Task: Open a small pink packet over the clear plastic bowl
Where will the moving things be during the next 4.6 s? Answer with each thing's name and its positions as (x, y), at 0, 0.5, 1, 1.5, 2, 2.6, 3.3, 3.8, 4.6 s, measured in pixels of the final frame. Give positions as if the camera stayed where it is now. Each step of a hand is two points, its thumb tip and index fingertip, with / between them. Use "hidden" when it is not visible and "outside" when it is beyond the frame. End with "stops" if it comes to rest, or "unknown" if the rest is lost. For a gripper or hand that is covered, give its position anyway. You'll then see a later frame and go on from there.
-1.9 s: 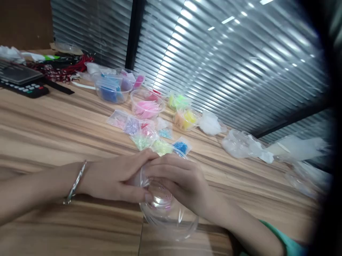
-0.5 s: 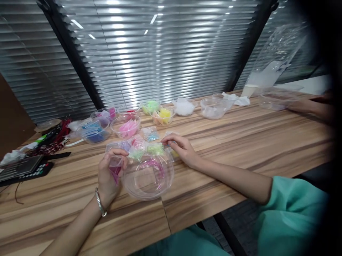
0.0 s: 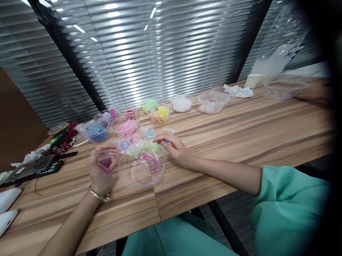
small pink packet: (106, 162) (139, 129) (171, 133) (166, 139) (170, 147) (168, 153) (168, 155) stops
clear round plastic bowl: (142, 167) (142, 167) (142, 167) (146, 163) (148, 171) (151, 189) stops
left hand: (93, 149)/(113, 149) (145, 127)/(140, 118) (154, 129)/(162, 119) (150, 159)/(156, 154) unknown
right hand: (162, 142)/(154, 143) (165, 159)/(165, 130) (168, 143)/(171, 123) (168, 140)/(161, 132) (164, 150)/(160, 137) (159, 162)/(160, 138) (158, 166)/(156, 146) unknown

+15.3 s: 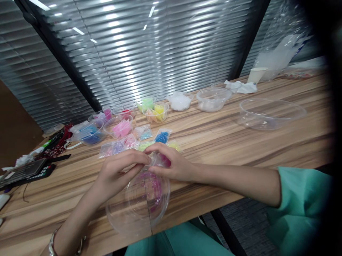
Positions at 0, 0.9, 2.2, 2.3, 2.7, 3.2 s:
left hand: (142, 164)/(149, 164) (141, 164)/(149, 165) (142, 165)/(150, 166) (142, 165)/(150, 166) (142, 165)/(151, 165) (141, 175)/(149, 182)

